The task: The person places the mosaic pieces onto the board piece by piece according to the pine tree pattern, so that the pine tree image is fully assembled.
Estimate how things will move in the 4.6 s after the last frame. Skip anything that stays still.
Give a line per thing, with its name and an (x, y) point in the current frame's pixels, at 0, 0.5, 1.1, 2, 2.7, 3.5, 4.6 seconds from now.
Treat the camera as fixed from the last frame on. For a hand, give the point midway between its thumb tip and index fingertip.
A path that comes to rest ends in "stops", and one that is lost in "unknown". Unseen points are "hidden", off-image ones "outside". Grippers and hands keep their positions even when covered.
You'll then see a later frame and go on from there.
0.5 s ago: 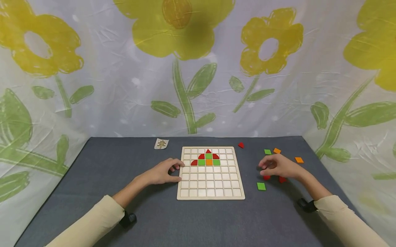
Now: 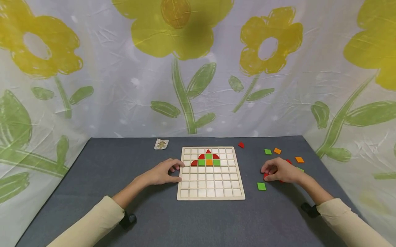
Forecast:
red quarter-circle mosaic piece: (266, 176) (266, 175) (264, 179) (248, 167) (240, 163) (228, 161) (223, 162)
right hand: (257, 175) (259, 177) (257, 176) (241, 167) (233, 165) (224, 159) (218, 161)

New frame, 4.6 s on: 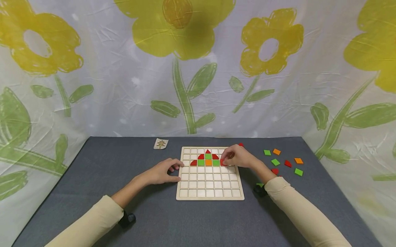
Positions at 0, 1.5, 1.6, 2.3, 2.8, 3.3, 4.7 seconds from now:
green square mosaic piece: (260, 185) (260, 185) (260, 185) (260, 185) (260, 185) (260, 186) (252, 177)
right hand: (217, 161) (225, 157) (229, 157) (252, 170) (255, 181) (254, 186) (247, 177)

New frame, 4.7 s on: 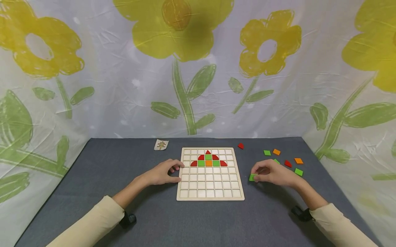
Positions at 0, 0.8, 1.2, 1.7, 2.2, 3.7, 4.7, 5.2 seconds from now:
green square mosaic piece: (252, 177) (235, 176) (225, 174) (214, 170) (209, 169) stops
right hand: (247, 177) (231, 173) (220, 171) (210, 167) (205, 166) (222, 166) (259, 166) (269, 168)

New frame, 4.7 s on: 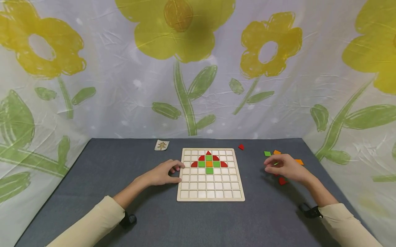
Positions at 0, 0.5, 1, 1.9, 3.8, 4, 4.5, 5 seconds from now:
red quarter-circle mosaic piece: (276, 172) (276, 172) (275, 172) (276, 171) (244, 168) (238, 169) (227, 169) (217, 170)
right hand: (259, 167) (270, 169) (267, 171) (267, 173) (237, 169) (232, 170) (221, 169) (213, 169)

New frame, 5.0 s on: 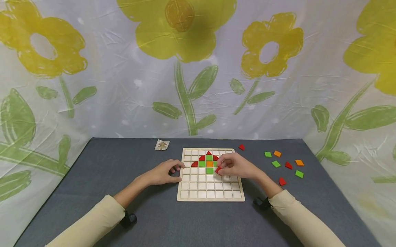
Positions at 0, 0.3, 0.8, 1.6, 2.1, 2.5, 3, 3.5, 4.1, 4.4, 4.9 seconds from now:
red quarter-circle mosaic piece: (218, 169) (214, 170) (202, 171) (197, 171) (201, 169) stops
right hand: (213, 169) (208, 170) (197, 171) (191, 167) (196, 165) (198, 166) (198, 167) (197, 168) stops

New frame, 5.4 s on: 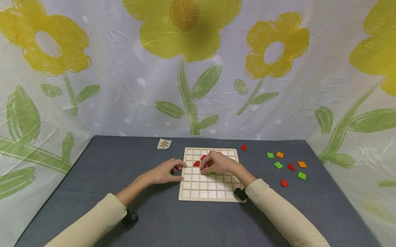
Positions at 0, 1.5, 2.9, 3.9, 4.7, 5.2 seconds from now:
red quarter-circle mosaic piece: (285, 183) (285, 183) (284, 181) (268, 174) (252, 174) (241, 175)
right hand: (197, 171) (257, 172) (275, 181) (262, 174) (245, 174) (233, 172)

